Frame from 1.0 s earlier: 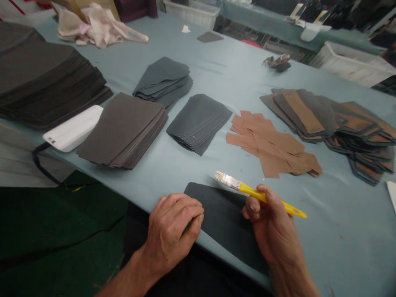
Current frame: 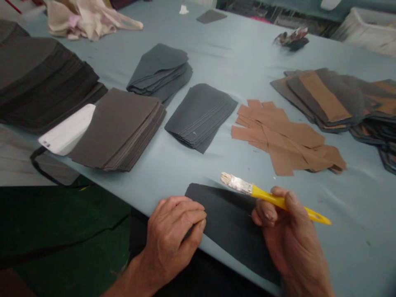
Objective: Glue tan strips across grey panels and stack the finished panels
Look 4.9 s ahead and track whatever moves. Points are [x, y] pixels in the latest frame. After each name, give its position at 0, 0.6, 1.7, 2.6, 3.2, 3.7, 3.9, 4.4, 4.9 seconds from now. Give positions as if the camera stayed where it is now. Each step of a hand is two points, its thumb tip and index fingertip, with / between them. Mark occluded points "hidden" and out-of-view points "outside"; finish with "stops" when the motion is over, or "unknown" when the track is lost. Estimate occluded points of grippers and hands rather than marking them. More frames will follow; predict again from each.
yellow-handled glue brush: [272, 199] [272, 200] [270, 202] [269, 204] [268, 207] stops
right hand: [289, 189]/[270, 193] [285, 190]/[268, 193] [277, 191]/[265, 194] [274, 192]/[263, 196] [273, 196]/[262, 199] [269, 196]/[260, 200] stops

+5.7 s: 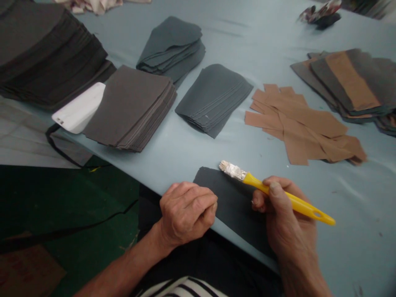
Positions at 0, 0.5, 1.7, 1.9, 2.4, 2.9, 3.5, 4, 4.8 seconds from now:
yellow-handled glue brush: [274, 193] [273, 192] [284, 189] [289, 188] [288, 186] [278, 191] [271, 190] [271, 190] [285, 186]
right hand: [269, 179]/[262, 185] [268, 180]/[261, 186] [291, 177]/[276, 182] [300, 174]/[282, 181] [297, 174]/[282, 181] [279, 179]/[268, 184] [266, 178]/[259, 186] [266, 177]/[258, 187] [302, 175]/[281, 180]

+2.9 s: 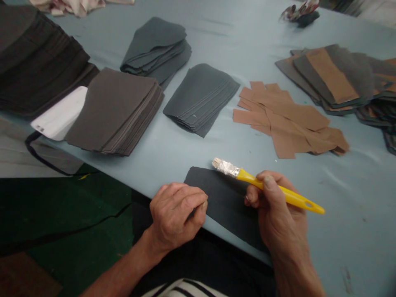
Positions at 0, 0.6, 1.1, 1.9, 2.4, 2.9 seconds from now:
yellow-handled glue brush: [265, 186] [258, 186] [258, 186] [271, 181] [281, 180] [278, 180]
left hand: [201, 196]/[207, 201] [203, 196]/[208, 201] [202, 196]/[207, 199] [200, 197]/[206, 199] [198, 196]/[207, 199] [193, 195]/[206, 194]
right hand: [264, 174]/[256, 181] [253, 175]/[247, 183] [252, 174]/[247, 183] [285, 169]/[268, 175] [299, 166]/[279, 177] [296, 163]/[274, 178]

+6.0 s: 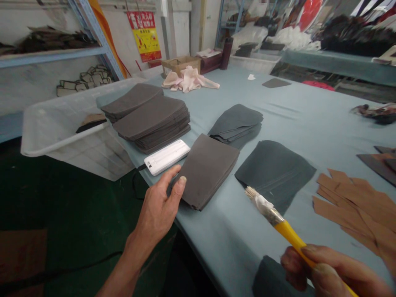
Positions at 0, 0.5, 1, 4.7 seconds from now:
yellow-handled glue brush: hidden hidden [276, 231] [262, 204]
left hand: [184, 178]/[180, 167] [193, 175]/[198, 164] [205, 175]/[209, 177] [201, 170]/[209, 171]

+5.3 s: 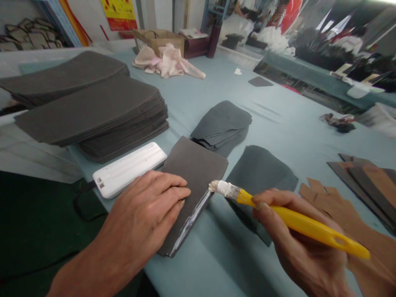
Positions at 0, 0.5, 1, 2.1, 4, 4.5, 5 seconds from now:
yellow-handled glue brush: [278, 214] [291, 170] [281, 246] [311, 203] [180, 223] [168, 256] [182, 210]
right hand: [252, 201]/[252, 210] [266, 159]/[267, 165] [248, 225]/[251, 238] [287, 186]/[283, 189] [138, 206]/[162, 215] [132, 235]/[142, 253] [155, 198]/[162, 210]

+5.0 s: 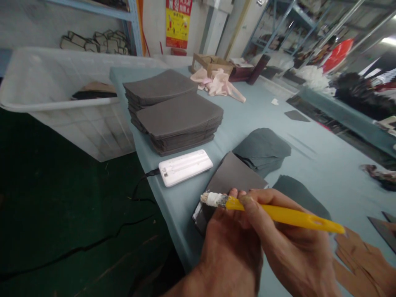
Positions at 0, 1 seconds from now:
yellow-handled glue brush: [267, 212] [263, 149]
left hand: [253, 222]/[260, 205] [267, 237]/[251, 203]
right hand: [240, 196]/[240, 208] [250, 142]/[249, 155]

